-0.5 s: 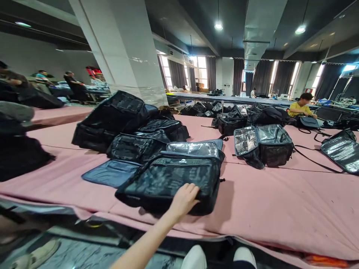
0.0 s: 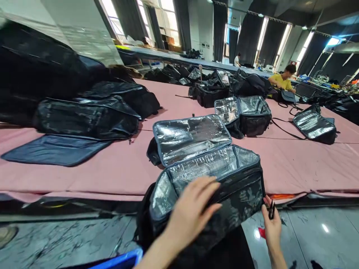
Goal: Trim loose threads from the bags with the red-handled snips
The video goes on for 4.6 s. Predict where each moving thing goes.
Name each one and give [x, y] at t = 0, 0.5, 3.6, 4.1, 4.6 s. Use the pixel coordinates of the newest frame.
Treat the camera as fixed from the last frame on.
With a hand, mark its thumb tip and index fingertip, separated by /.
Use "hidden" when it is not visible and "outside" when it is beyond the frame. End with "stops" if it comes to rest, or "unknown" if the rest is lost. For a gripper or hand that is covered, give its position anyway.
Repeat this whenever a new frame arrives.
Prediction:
black camouflage bag with foil-lined lid: [202, 187] [187, 205] [192, 202] [197, 210] [199, 212]
red-handled thread snips: [271, 210] [268, 209] [281, 234] [237, 212] [220, 242]
left hand: [218, 207]/[220, 189] outside/[147, 265] [206, 252]/[209, 244] [213, 253]/[211, 241] [209, 254]/[207, 241]
right hand: [265, 206]/[267, 200] [261, 205]/[258, 202] [272, 234]/[275, 242] [232, 216]/[233, 206] [222, 250]/[219, 242]

